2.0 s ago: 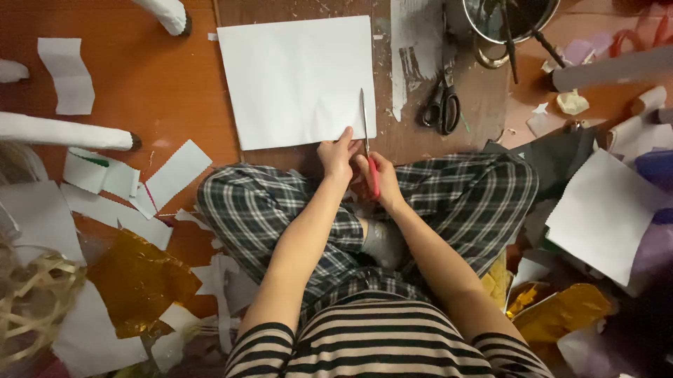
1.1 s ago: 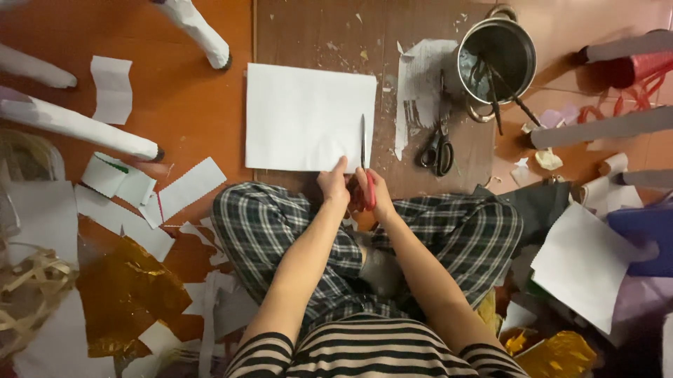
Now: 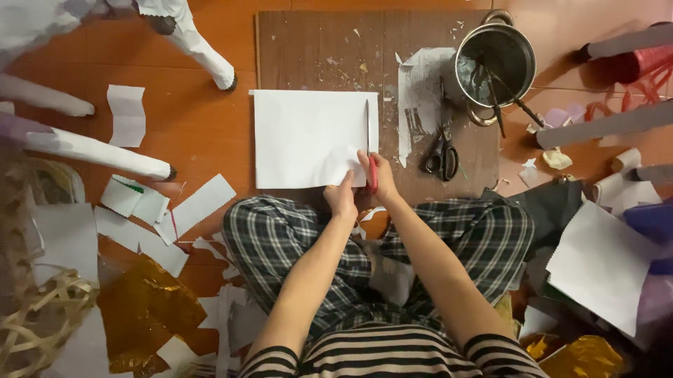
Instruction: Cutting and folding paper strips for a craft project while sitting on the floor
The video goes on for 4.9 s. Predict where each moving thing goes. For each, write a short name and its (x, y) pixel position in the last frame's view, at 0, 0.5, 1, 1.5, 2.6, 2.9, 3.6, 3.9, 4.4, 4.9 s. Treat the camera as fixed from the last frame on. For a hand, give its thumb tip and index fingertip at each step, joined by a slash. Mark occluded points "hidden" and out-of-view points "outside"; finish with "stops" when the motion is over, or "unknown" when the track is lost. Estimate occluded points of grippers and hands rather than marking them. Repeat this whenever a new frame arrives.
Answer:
red-handled scissors: (370, 153) (373, 151) (374, 165) (408, 195) (398, 210) (408, 210) (411, 182) (402, 188) (413, 184) (417, 312)
square white paper sheet: (314, 139) (316, 144) (286, 144) (77, 362) outside outside stops
narrow white paper strip: hidden (375, 133) (375, 133) (375, 133) (375, 133) (375, 133) (375, 133) (366, 153) (367, 149) (374, 218)
left hand: (355, 168)/(349, 173) (357, 171)/(353, 178) (325, 163)/(306, 157) (175, 285)/(161, 268) outside outside (388, 111)/(368, 97) (382, 113)/(357, 105) (367, 130)/(357, 119) (376, 224)/(362, 206)
right hand: (358, 152)/(365, 168) (359, 146)/(364, 161) (366, 163)/(364, 175) (399, 191)/(395, 201) (391, 208)/(390, 218) (399, 211)/(403, 215) (398, 189)/(403, 194) (392, 193)/(392, 193) (401, 189)/(406, 197) (428, 350)/(393, 317)

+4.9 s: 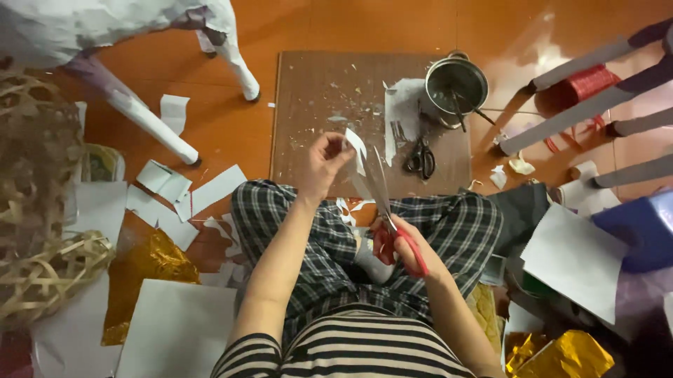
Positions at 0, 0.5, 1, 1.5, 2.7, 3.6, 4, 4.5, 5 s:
red-handled scissors: (388, 218) (374, 230) (378, 228) (387, 228) (390, 214) (402, 210) (370, 221) (361, 218) (360, 219)
narrow white paper strip: (357, 152) (342, 172) (331, 175) (347, 180) (364, 196) (342, 165) (319, 119) (332, 141) (327, 121)
left hand: (358, 153)/(349, 141) (347, 167)/(338, 155) (344, 162)/(334, 144) (354, 192)/(350, 153) (364, 196)/(363, 210) (352, 176)/(358, 173) (320, 118)/(333, 112) (329, 135)/(344, 133) (329, 134)/(345, 135)
right hand: (395, 241)/(371, 233) (374, 249)/(364, 249) (379, 247)/(367, 246) (392, 241)/(367, 242) (396, 220)/(374, 229) (385, 211)/(384, 214) (359, 238)/(361, 233) (349, 229)/(353, 224) (347, 230)/(353, 228)

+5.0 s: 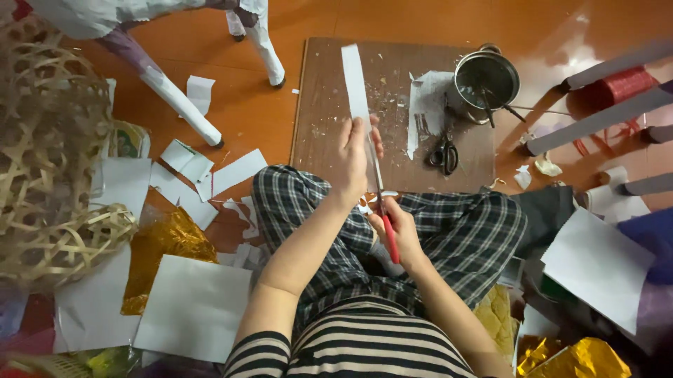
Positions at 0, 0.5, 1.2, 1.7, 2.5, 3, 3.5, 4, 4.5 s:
red-handled scissors: (382, 205) (381, 211) (383, 208) (384, 209) (401, 195) (380, 212) (382, 205) stops
narrow white paper strip: (359, 103) (361, 136) (371, 165) (374, 168) (392, 156) (365, 122) (372, 133) (368, 114) (372, 110)
left hand: (359, 117)/(375, 119) (351, 117)/(369, 120) (359, 122)/(374, 127) (375, 139)/(370, 144) (390, 174)/(391, 178) (364, 109)/(380, 117) (364, 115)/(383, 126) (362, 116)/(383, 130) (362, 116)/(379, 131)
right hand: (368, 215)/(373, 214) (368, 220)/(376, 223) (368, 215)/(378, 212) (370, 217)/(379, 219) (388, 198)/(387, 197) (372, 220)/(367, 219) (369, 214)/(372, 204) (367, 213)/(373, 205) (365, 213)/(379, 208)

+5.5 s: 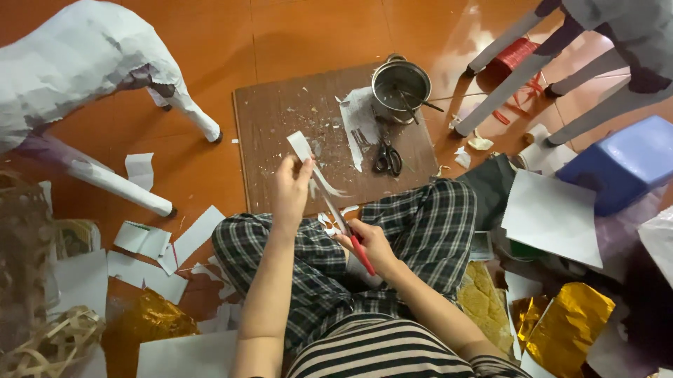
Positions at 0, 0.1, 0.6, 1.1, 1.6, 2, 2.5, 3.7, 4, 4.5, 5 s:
red-handled scissors: (346, 229) (346, 231) (350, 223) (353, 227) (356, 224) (366, 227) (365, 188) (358, 184) (374, 172) stops
square white paper sheet: (187, 357) (187, 357) (187, 357) (187, 357) (187, 357) (187, 357) (187, 357) (187, 357) (187, 357) (187, 357) outside
narrow white paper strip: (309, 163) (312, 168) (334, 178) (335, 179) (348, 190) (352, 184) hidden (224, 197) (214, 201) stops
left hand: (313, 162)/(313, 164) (309, 161)/(304, 161) (329, 174)/(327, 172) (327, 169)/(325, 167) (340, 182)/(340, 181) (336, 186)/(334, 180) (341, 201)/(343, 202) (205, 224)/(202, 221) (174, 302)/(174, 303) outside outside
right hand: (337, 238)/(348, 236) (336, 240)/(347, 237) (338, 236)/(350, 229) (342, 237)/(356, 236) (342, 231)/(354, 234) (359, 240)/(366, 233) (350, 202)/(364, 194) (357, 195)/(362, 188) (377, 183)/(378, 178) (372, 185)/(376, 176) (372, 187)/(377, 177)

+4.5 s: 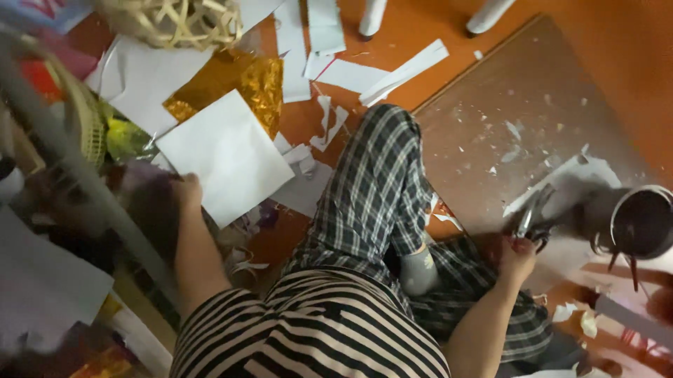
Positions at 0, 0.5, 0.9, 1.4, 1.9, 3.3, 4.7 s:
red-handled scissors: (522, 233) (517, 238) (518, 242) (516, 247) (524, 249) (545, 249) (545, 249)
square white paper sheet: (225, 158) (218, 159) (212, 167) (196, 187) (238, 209) stops
white paper sheet with serrated edge: hidden hidden hidden hidden hidden outside (516, 266)
left hand: (190, 163)/(183, 169) (189, 159)/(178, 162) (177, 164)/(171, 153) (158, 188)/(157, 172) (170, 205)/(151, 186) (453, 194)/(452, 185) (538, 232)/(572, 208)
right hand: (504, 238)/(518, 238) (501, 238)/(515, 238) (509, 240)/(519, 238) (509, 247)/(511, 258) (516, 249)/(524, 250) outside (576, 308)/(568, 307)

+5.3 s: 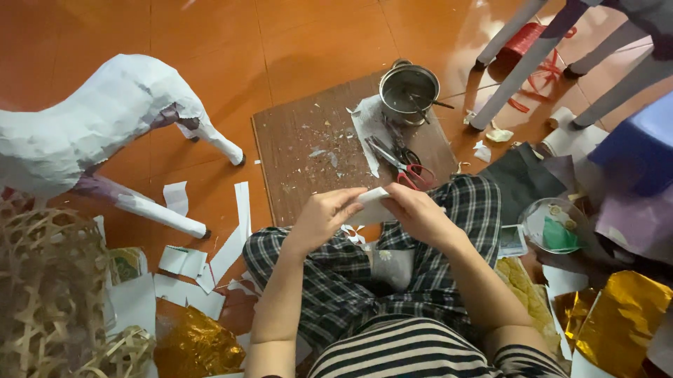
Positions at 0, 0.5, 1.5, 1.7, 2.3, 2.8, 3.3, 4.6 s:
white paper sheet with serrated edge: (370, 206) (368, 219) (365, 229) (368, 230) (368, 222) (348, 210) (346, 185) (359, 223)
left hand: (362, 205)/(368, 192) (350, 197)/(355, 193) (349, 205)/(357, 202) (355, 202)/(358, 199) (348, 196)/(355, 194) (313, 197)/(311, 194) (288, 195)/(289, 195) (329, 214)/(336, 216)
right hand: (384, 200)/(384, 199) (384, 200)/(383, 189) (387, 190)/(384, 186) (388, 187)/(384, 184) (379, 181)/(379, 174) (392, 200)/(391, 177) (398, 154)/(400, 160) (356, 202)/(354, 203)

